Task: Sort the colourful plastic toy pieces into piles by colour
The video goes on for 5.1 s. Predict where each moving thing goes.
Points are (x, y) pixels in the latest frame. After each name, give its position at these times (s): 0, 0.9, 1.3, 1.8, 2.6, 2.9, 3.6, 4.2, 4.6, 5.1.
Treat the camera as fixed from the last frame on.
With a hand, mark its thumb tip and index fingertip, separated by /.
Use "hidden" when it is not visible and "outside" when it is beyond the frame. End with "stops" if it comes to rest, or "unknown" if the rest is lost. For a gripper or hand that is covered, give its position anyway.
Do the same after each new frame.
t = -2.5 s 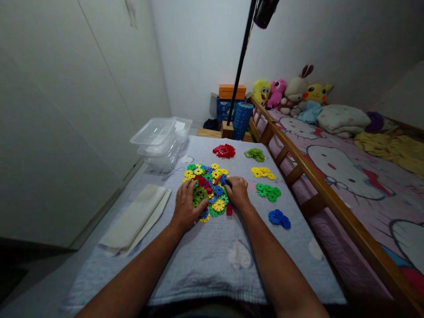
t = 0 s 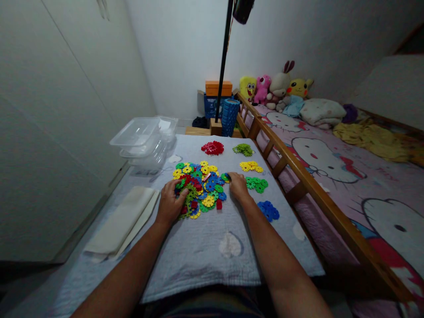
blue flower-shaped disc: (227, 177) (273, 209) (271, 206) hidden hidden hidden hidden hidden hidden hidden
green flower-shaped disc: hidden (224, 178) (224, 178) (224, 178) (257, 177) hidden hidden hidden hidden hidden
yellow flower-shaped disc: hidden hidden hidden hidden (226, 179) (226, 179) (226, 181) (251, 163) (251, 163) hidden
right hand: (232, 181)/(226, 174) (274, 205)/(270, 205) (272, 204)/(267, 200) (226, 184)/(222, 176) (258, 177)/(255, 175) (259, 180)/(256, 178) (228, 184)/(224, 178) (252, 164)/(251, 162) (254, 164)/(250, 163) (250, 169)/(247, 169)

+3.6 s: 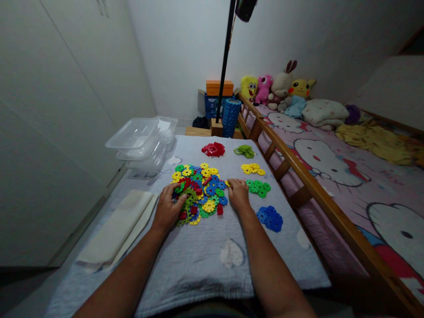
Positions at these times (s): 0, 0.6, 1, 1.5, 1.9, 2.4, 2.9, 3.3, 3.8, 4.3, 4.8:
yellow flower-shaped disc: (228, 184) (253, 165) (253, 165) hidden hidden hidden hidden hidden hidden hidden hidden
blue flower-shaped disc: hidden (222, 184) (222, 184) (222, 184) (222, 184) (223, 185) (225, 185) (241, 185) (263, 212) hidden hidden
right hand: (230, 188)/(226, 181) (255, 167)/(253, 165) (257, 167)/(252, 165) (252, 172)/(249, 172) (245, 170)/(240, 169) (224, 186)/(222, 184) (225, 186)/(226, 182) (238, 183)/(241, 182) (263, 211)/(261, 212) (240, 196)/(237, 194) (221, 183)/(218, 174)

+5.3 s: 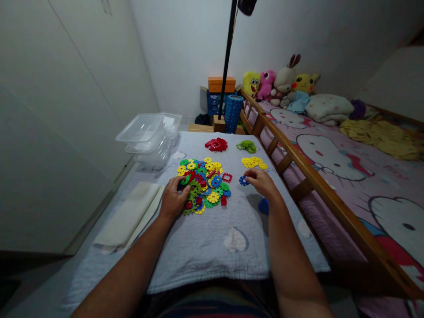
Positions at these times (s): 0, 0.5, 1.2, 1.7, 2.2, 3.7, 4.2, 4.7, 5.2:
blue flower-shaped disc: (244, 180) (274, 203) hidden hidden hidden hidden hidden hidden hidden
red square frame piece: (227, 178) (227, 178) (227, 177) (226, 160) (227, 144) hidden hidden hidden hidden
red plastic piece: hidden hidden hidden hidden (211, 172) (212, 167) (223, 152) (225, 152) hidden
right hand: (246, 179)/(243, 178) (277, 206)/(274, 205) (231, 183)/(226, 177) (228, 165)/(228, 164) (228, 146)/(228, 146) (216, 170)/(217, 168) (222, 147)/(225, 148) (223, 150)/(227, 148) unknown

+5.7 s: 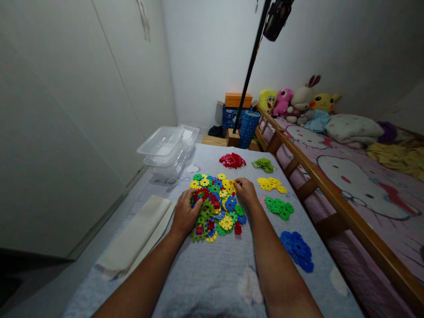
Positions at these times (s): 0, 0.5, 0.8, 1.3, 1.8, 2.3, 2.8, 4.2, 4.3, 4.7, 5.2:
yellow flower-shaped disc: (233, 184) (269, 180) (270, 183) hidden hidden hidden hidden hidden hidden hidden hidden
yellow flower-shaped disc: hidden hidden (231, 186) (231, 186) (235, 185) (269, 183) hidden hidden hidden hidden hidden
yellow flower-shaped disc: hidden hidden hidden hidden hidden hidden (229, 185) (274, 181) hidden hidden hidden
right hand: (237, 185)/(233, 184) (271, 181)/(269, 177) (272, 185)/(270, 179) (235, 190)/(234, 183) (238, 183)/(240, 183) (270, 183)/(268, 183) (266, 178)/(265, 175) (274, 183)/(274, 176) unknown

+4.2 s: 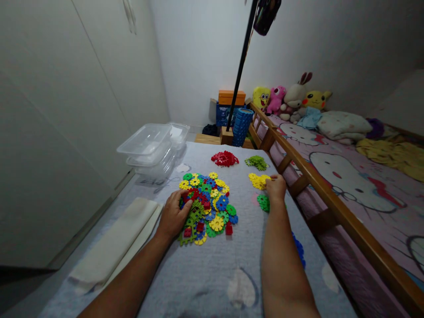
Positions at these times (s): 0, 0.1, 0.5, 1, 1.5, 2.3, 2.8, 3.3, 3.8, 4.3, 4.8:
yellow flower-shaped disc: (220, 183) (220, 183) (220, 183) (220, 183) (219, 183) (234, 177) (264, 178) hidden hidden hidden hidden
yellow flower-shaped disc: hidden hidden hidden hidden hidden (224, 186) (224, 186) (224, 186) (225, 188) (263, 178) hidden

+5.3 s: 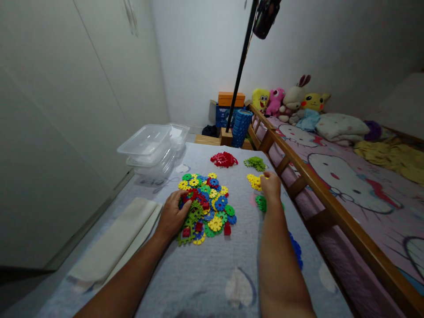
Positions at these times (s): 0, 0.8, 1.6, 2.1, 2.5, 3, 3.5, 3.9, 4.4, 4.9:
yellow flower-shaped disc: (224, 190) (224, 190) (257, 178) (265, 180) hidden hidden hidden hidden hidden hidden
red plastic piece: hidden hidden (227, 196) (227, 196) (227, 196) (227, 197) (232, 182) (223, 169) (223, 168) hidden
right hand: (262, 178)/(260, 174) (225, 192)/(225, 190) (255, 179)/(257, 175) (266, 184)/(266, 176) (262, 177)/(260, 175) (232, 202)/(225, 200) (237, 187)/(235, 187) (228, 174)/(225, 172) (227, 172)/(224, 170) (214, 187)/(214, 181)

